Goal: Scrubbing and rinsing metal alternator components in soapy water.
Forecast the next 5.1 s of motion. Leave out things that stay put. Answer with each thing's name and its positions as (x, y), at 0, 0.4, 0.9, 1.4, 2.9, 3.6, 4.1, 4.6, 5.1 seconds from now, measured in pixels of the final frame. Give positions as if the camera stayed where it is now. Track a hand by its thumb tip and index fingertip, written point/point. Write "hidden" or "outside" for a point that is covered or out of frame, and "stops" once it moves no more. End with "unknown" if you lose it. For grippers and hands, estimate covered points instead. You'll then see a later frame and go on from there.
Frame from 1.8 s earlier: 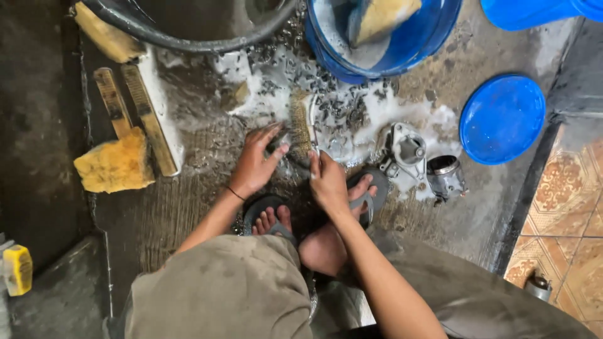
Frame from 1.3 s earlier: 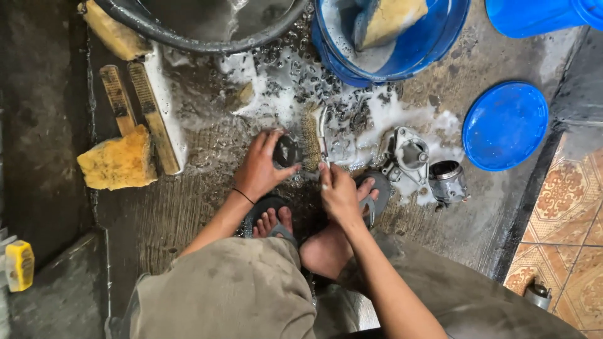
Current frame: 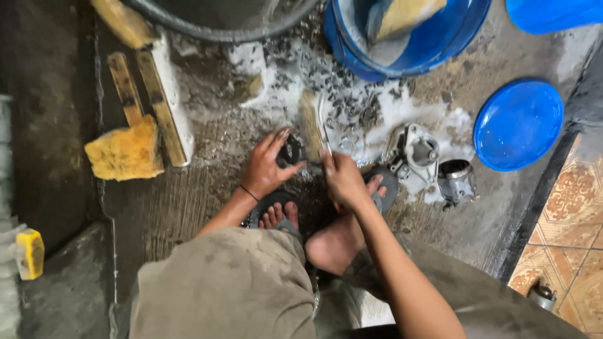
round metal end cap: (290, 151) (285, 147) (295, 145) (296, 142) (291, 143) (297, 141) (297, 134) stops
wire brush with red handle: (317, 134) (316, 140) (328, 148) (327, 134) (347, 143) (327, 131) (329, 150) (325, 125) (329, 139)
left hand: (306, 165)/(292, 130) (304, 160)/(290, 125) (307, 162)/(302, 125) (309, 158)/(300, 124) (308, 156)/(303, 123) (310, 161)/(300, 122) (307, 153)/(301, 115) stops
right hand: (325, 154)/(324, 171) (326, 163)/(325, 181) (333, 170)/(337, 188) (333, 154)/(332, 171) (347, 165)/(346, 188) (331, 153)/(333, 165) (329, 175)/(334, 189) (330, 146)/(333, 164) (331, 162)/(337, 182)

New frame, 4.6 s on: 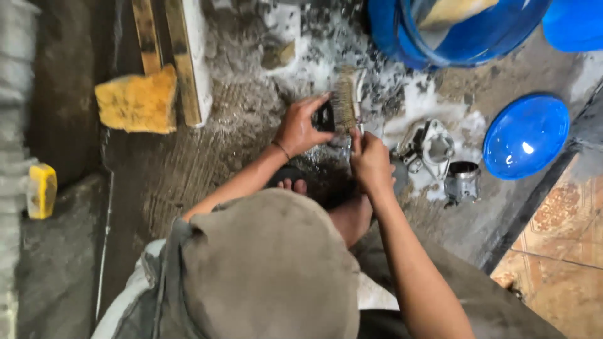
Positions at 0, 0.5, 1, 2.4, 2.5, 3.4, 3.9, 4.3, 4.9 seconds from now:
round metal end cap: (323, 116) (323, 115) (324, 112) (327, 122) (327, 119) (297, 150) (304, 148) (324, 145) (326, 142)
wire brush with red handle: (352, 110) (355, 125) (356, 114) (359, 138) (352, 122) (343, 166) (330, 159) (346, 149) (360, 166)
left hand: (334, 136)/(331, 95) (333, 137)/(331, 96) (336, 134)/(331, 92) (339, 143)/(335, 99) (338, 141)/(333, 98) (304, 169)/(312, 133) (308, 167)/(306, 130) (332, 166)/(327, 124) (336, 162)/(332, 123)
right hand: (356, 133)/(355, 151) (355, 148)/(357, 170) (358, 134)/(360, 152) (360, 161)/(362, 175) (359, 146)/(361, 160) (346, 192)/(345, 205) (339, 183)/(340, 195) (356, 169)/(356, 182) (359, 189)/(360, 205)

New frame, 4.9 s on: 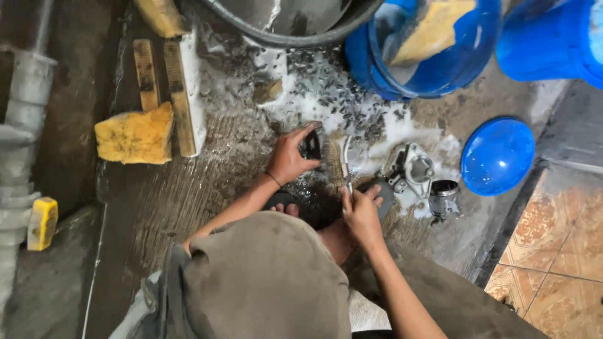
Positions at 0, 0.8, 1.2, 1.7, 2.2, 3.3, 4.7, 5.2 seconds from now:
round metal end cap: (310, 145) (315, 149) (317, 147) (313, 143) (320, 153) hidden outside outside
wire brush with red handle: (343, 168) (363, 136) (348, 150) (347, 161) (341, 139) (342, 138) (362, 114) (356, 134)
left hand: (319, 165)/(315, 126) (317, 168)/(323, 130) (327, 177)/(327, 131) (327, 165)/(322, 130) (323, 171)/(326, 137) outside outside outside
right hand: (342, 190)/(344, 206) (364, 157)/(358, 185) (349, 172)/(349, 190) (345, 182)/(347, 202) (344, 161)/(345, 180) (342, 160)/(338, 173) (363, 142)/(346, 168) (355, 156)/(335, 185)

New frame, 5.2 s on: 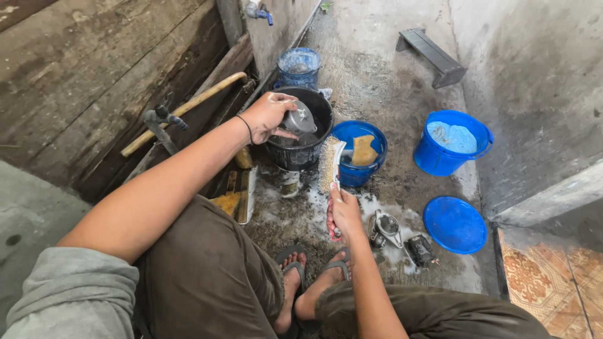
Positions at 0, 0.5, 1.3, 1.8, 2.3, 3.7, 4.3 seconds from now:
round metal end cap: (299, 120) (294, 136) (357, 163) (364, 157) (299, 186) (303, 213) (306, 211)
wire brush with red handle: (332, 174) (332, 163) (387, 164) (410, 173) (371, 157) (327, 226) (326, 225)
left hand: (299, 106)/(299, 102) (302, 149)/(308, 133) (360, 191)/(373, 143) (346, 181)/(378, 162) (311, 200)/(304, 174) (312, 224)/(304, 202) (311, 224)/(307, 200)
right hand: (334, 185)/(328, 204) (322, 172)/(315, 180) (358, 178)/(367, 177) (368, 179)/(366, 192) (370, 167)/(371, 171) (334, 239)/(335, 250) (334, 237)/(338, 256)

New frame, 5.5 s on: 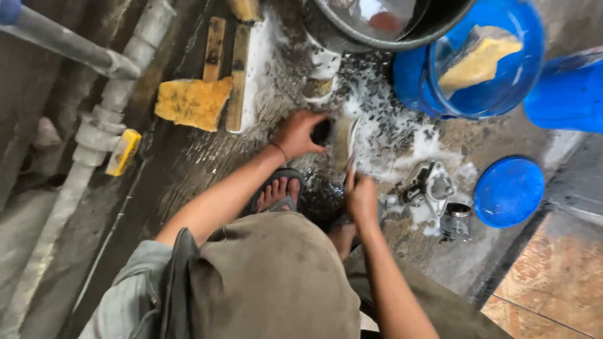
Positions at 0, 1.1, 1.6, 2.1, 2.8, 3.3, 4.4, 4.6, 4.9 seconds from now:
round metal end cap: (321, 131) (312, 119) (314, 122) (313, 125) (323, 142) (319, 140) (322, 142) (323, 143) (318, 147)
wire brush with red handle: (348, 153) (348, 161) (340, 156) (338, 155) (350, 168) (345, 156) (351, 138) (350, 165) (344, 155)
left hand: (324, 151)/(328, 116) (311, 128)/(317, 110) (307, 119)/(324, 102) (308, 137)/(322, 106) (329, 160)/(333, 126) (326, 160)/(328, 123) (324, 162)/(332, 127) stops
right hand: (350, 170)/(347, 188) (352, 184)/(350, 177) (346, 177)/(339, 178) (346, 176)/(338, 177) (356, 189)/(353, 209) (352, 172)/(348, 193) (356, 154)/(351, 178) (354, 186)/(347, 208) (353, 180)/(351, 198)

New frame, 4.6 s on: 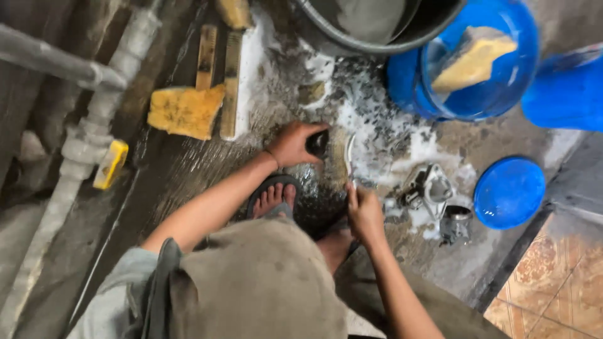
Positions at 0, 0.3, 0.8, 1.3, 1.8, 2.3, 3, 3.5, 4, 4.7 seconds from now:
wire brush with red handle: (345, 165) (339, 155) (346, 164) (344, 132) (347, 137) (343, 156) (342, 151) (342, 171) (346, 152) (343, 154)
right hand: (350, 186)/(344, 208) (349, 180)/(348, 198) (350, 188)/(348, 207) (345, 150)/(340, 167) (347, 153)/(341, 172) (342, 173)/(336, 190) (344, 169)/(341, 195) (346, 191)/(346, 212) (352, 168)/(351, 194) (347, 171)/(345, 193)

